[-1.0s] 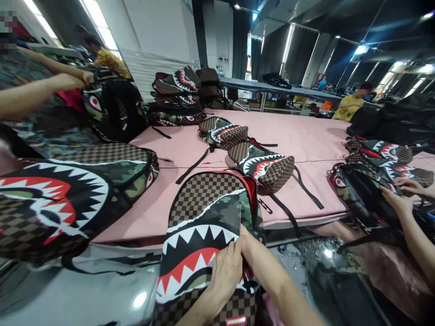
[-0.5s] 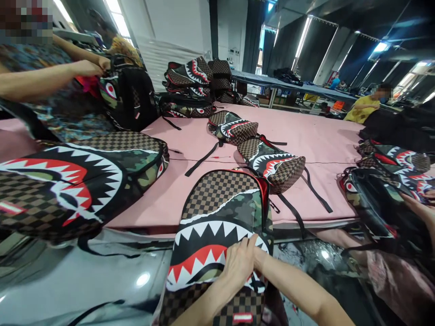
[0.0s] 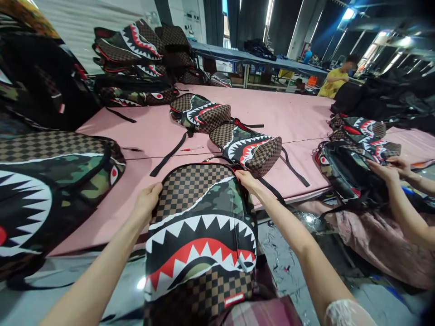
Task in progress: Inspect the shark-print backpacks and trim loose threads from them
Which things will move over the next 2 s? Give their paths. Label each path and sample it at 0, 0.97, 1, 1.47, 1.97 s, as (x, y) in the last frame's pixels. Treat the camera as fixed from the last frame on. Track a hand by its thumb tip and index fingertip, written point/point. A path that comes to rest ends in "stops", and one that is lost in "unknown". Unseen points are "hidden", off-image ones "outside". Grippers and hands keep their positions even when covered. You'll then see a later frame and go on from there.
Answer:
checkered shark-print backpack with red lining: (202, 237) (192, 247) (189, 247) (196, 240) (191, 241)
right hand: (234, 172)/(233, 175) (243, 279)/(242, 284) (242, 280)/(240, 282) (232, 251)/(232, 246) (237, 259)/(242, 257)

